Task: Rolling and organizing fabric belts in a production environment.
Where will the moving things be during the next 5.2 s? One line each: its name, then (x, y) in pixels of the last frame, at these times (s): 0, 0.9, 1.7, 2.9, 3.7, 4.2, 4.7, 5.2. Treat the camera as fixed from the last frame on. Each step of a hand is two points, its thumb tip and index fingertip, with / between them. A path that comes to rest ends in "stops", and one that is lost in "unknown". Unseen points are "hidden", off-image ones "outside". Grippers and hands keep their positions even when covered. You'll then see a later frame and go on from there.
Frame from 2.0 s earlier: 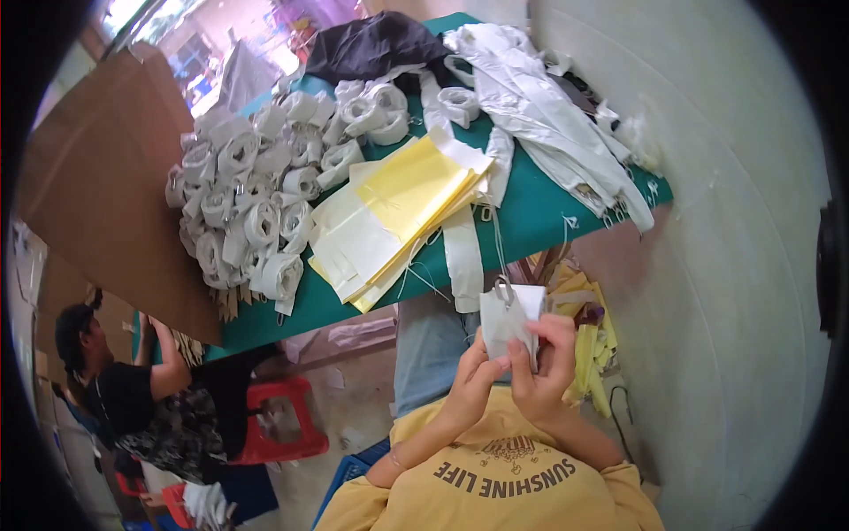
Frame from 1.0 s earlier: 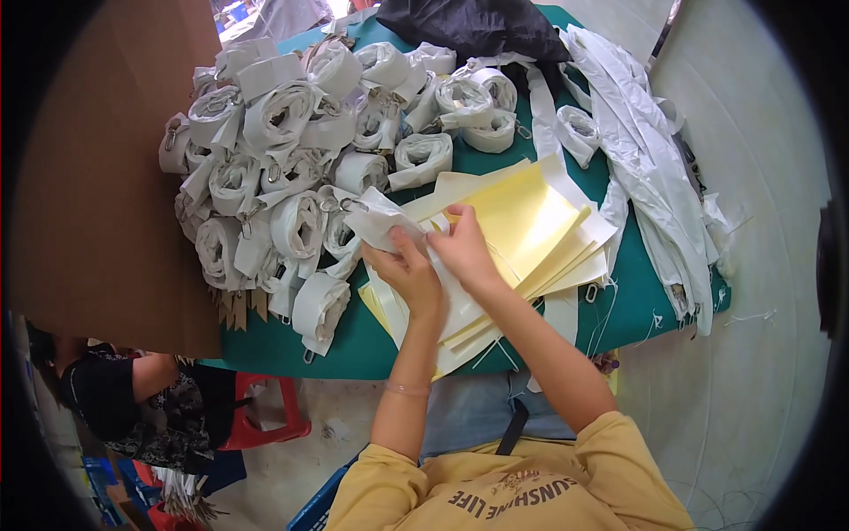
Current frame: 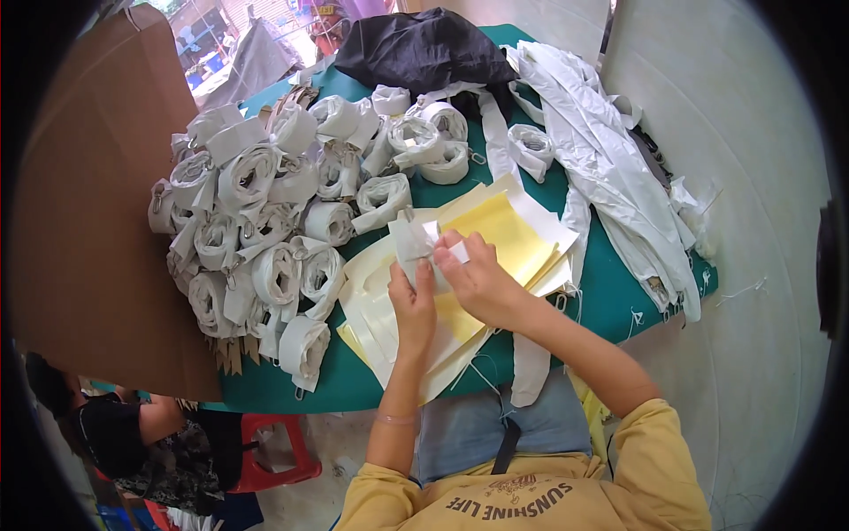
white fabric belt with metal buckle: (411, 246) (412, 251) (425, 242) (487, 274) (503, 284) (538, 282) (571, 285) (552, 261)
white adhesive strip: (448, 244) (420, 260) (445, 248) (524, 240) (547, 245) (555, 278) (572, 282) (539, 201)
left hand: (427, 261)/(426, 250) (423, 266)/(425, 263) (430, 258)/(434, 249) (498, 307)/(484, 286) (511, 325)/(489, 301) (521, 321)/(514, 280) (555, 284)/(538, 267) (526, 240)/(526, 235)
right hand: (434, 260)/(438, 249) (429, 259)/(432, 253) (439, 258)/(442, 248) (634, 219)/(634, 208) (529, 343)/(545, 296) (566, 296)/(552, 275) (577, 266)/(566, 282) (576, 296)/(593, 262)

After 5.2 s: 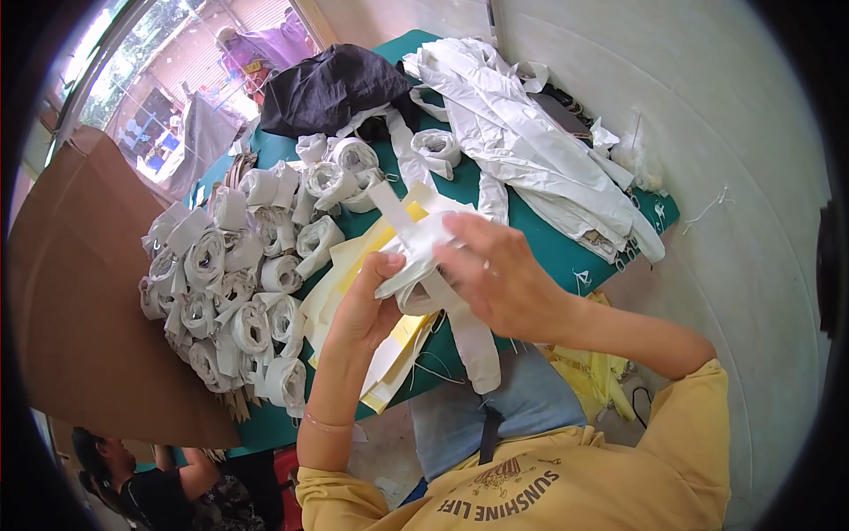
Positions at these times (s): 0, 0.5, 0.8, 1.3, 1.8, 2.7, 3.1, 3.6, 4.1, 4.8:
white fabric belt with metal buckle: (427, 263) (437, 285) (449, 307) (424, 315) (414, 287) (405, 292) (408, 292) (405, 291) (404, 290) (436, 301)
white adhesive strip: (397, 216) (404, 234) (421, 253) (428, 304) (408, 300) (431, 344) (433, 334) (434, 339) (421, 314) (437, 308)
left hand: (394, 253)/(416, 243) (417, 295)/(433, 266) (437, 322)/(450, 284) (414, 307)/(434, 286) (396, 283)/(408, 266) (390, 293)/(404, 277) (400, 299)/(412, 277) (400, 296)/(412, 276) (413, 306)/(408, 289) (447, 344)/(434, 303)
right hand: (461, 286)/(446, 254) (458, 313)/(460, 307) (446, 245)/(440, 221) (468, 308)/(431, 299) (444, 325)/(427, 318) (434, 326)/(430, 326) (436, 321)/(426, 323) (443, 325)/(422, 333) (429, 319)/(422, 311) (430, 298)/(443, 283)

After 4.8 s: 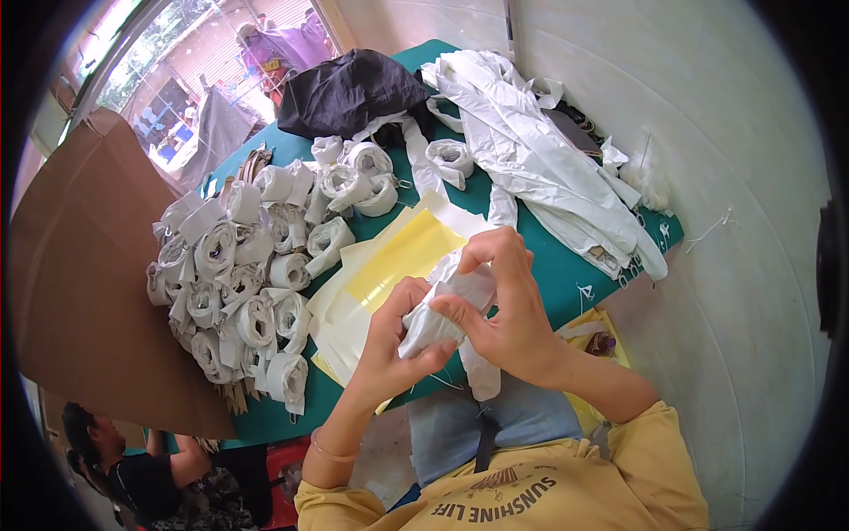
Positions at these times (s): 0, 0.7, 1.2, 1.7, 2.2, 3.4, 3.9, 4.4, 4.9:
white fabric belt with metal buckle: (444, 305) (302, 162) (325, 166) stops
white fabric belt with metal buckle: hidden (568, 214) (593, 205) (538, 253) hidden (755, 314) (611, 400) (607, 335) (615, 319)
left hand: (452, 348)/(441, 308) (292, 182)/(284, 159) (548, 202)/(560, 161) (602, 254)/(584, 234) (591, 375)/(574, 207) (784, 348)/(789, 269) (636, 381)/(614, 417) (649, 301)/(656, 297) (623, 236)/(627, 205)
right hand: (439, 302)/(452, 287) (576, 200)/(581, 189) (597, 207)/(587, 179) (662, 323)/(677, 222) unknown

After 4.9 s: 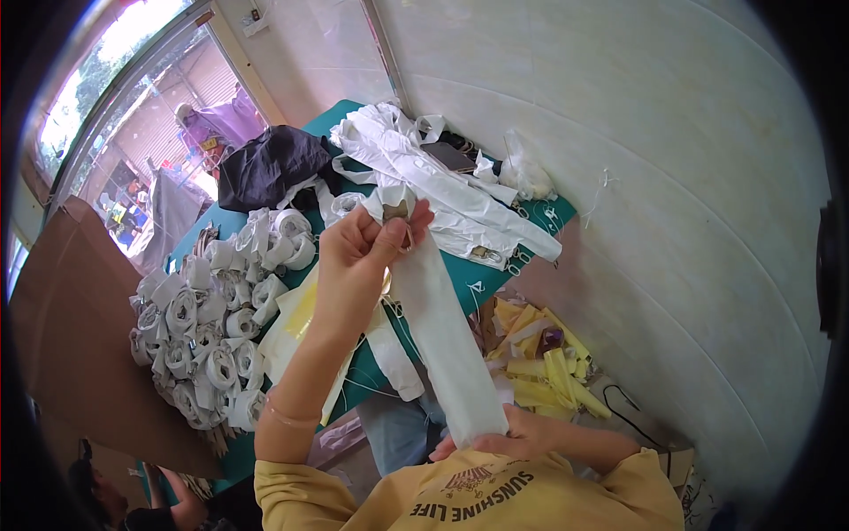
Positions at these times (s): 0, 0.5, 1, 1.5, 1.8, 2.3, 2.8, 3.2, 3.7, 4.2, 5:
white fabric belt with metal buckle: (422, 285) (535, 356) (494, 381) (466, 321) (507, 342) (539, 371) (489, 310) (498, 326) (477, 330) (388, 341) (232, 367)
left hand: (404, 224)/(411, 202) (496, 388)/(491, 365) (490, 379)/(491, 399) (451, 327)/(472, 285) (492, 376)/(501, 327) (537, 379)/(544, 385) (489, 311)/(504, 298) (500, 361)/(492, 306) (471, 374)/(471, 361) (367, 369)/(386, 345) (229, 370)/(240, 361)
right hand: (472, 447)/(441, 446) (655, 246)/(527, 274) (526, 383)/(534, 334) (494, 405)/(482, 405) (531, 382)/(498, 387) (547, 351)/(539, 319) (514, 391)/(504, 385) (546, 344)/(533, 332) (483, 325)/(482, 314) (405, 351)/(405, 329) (294, 340)/(289, 323)

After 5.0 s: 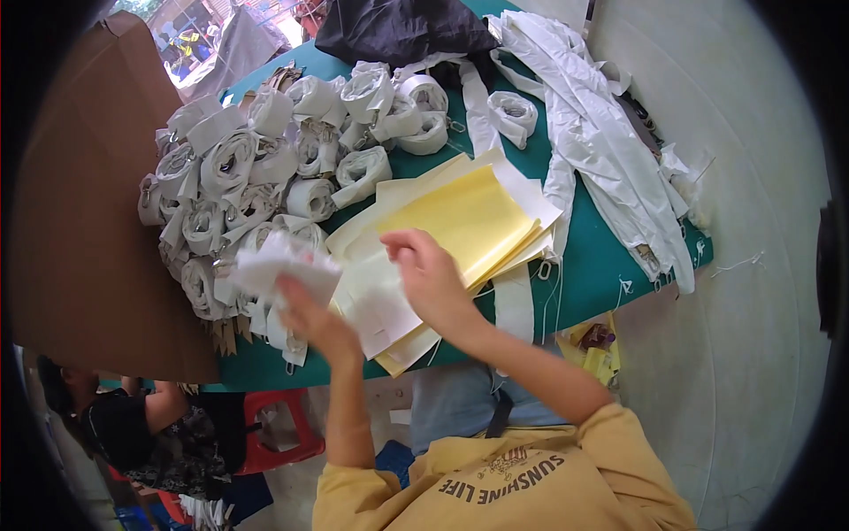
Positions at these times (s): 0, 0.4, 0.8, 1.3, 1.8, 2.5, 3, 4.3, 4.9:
white fabric belt with metal buckle: (285, 269) (314, 266) (358, 239) (356, 238) (366, 239) (479, 212) (493, 229) (512, 245) (490, 257)
white adhesive strip: hidden hidden hidden (421, 305) (546, 193) (558, 224) (512, 253) (559, 258) (581, 239)
yellow backing sheet: (451, 239) (451, 239) (445, 258) (456, 254) (467, 244) stops
left hand: (283, 278)/(297, 260) (312, 269)/(321, 256) (368, 243)/(352, 239) (360, 240)/(361, 240) (378, 245)/(367, 236) (484, 213)/(482, 223) (483, 239)/(494, 241) (515, 268)/(509, 276) (480, 248)/(496, 254)
right hand: (401, 260)/(395, 230) (372, 258)/(376, 256) (408, 263)/(410, 242) (431, 305)/(430, 291) (551, 156)/(536, 161) (572, 213)/(541, 207) (519, 257)/(522, 235) (575, 248)/(588, 240) (589, 235)/(596, 222)

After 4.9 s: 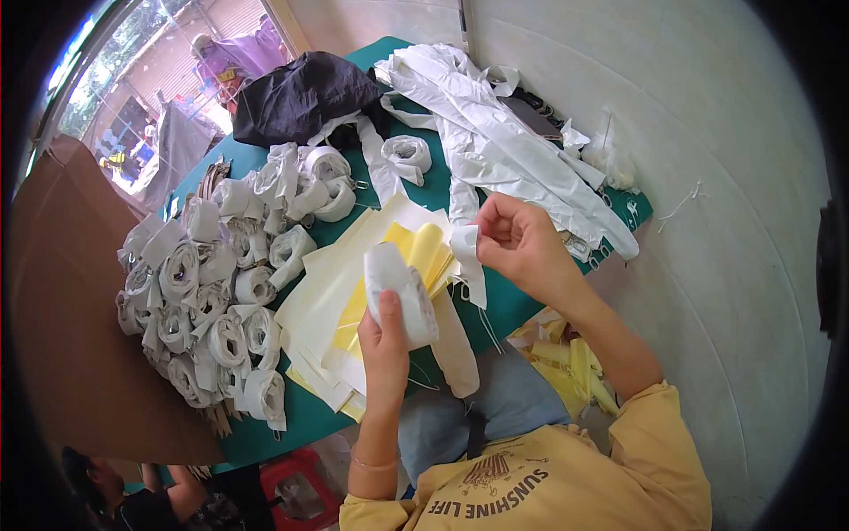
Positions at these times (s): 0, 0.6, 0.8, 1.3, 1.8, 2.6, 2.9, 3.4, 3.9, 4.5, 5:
white fabric belt with metal buckle: (399, 295) (373, 232) (373, 226) (353, 240) (326, 240) (342, 241) (260, 261) (327, 242) (337, 235) (332, 245) (335, 244)
white adhesive strip: (467, 255) (424, 204) (401, 207) (379, 219) (377, 232) (554, 214) hidden hidden hidden hidden hidden
yellow backing sheet: (391, 285) (391, 285) (391, 285) (391, 285) (391, 285) (391, 285) (391, 285) (436, 255) (440, 254) (428, 253) (427, 249)
left hand: (382, 290)/(409, 290) (361, 220)/(382, 228) (361, 219)/(381, 225) (338, 233)/(360, 236) (315, 240)/(335, 238) (340, 243)/(344, 239) (247, 277)/(261, 270) (320, 246)/(339, 245) (337, 239)/(350, 245) (320, 242)/(335, 237) (322, 241)/(336, 237)
right hand: (473, 249)/(477, 234) (413, 181)/(403, 197) (398, 170)/(391, 191) (390, 195)/(385, 212) (391, 228)/(378, 227) (582, 256)/(578, 233) (540, 307)/(546, 300) (435, 316)/(421, 304) (416, 303)/(410, 292) (397, 324)/(392, 314) (393, 296)/(394, 301)

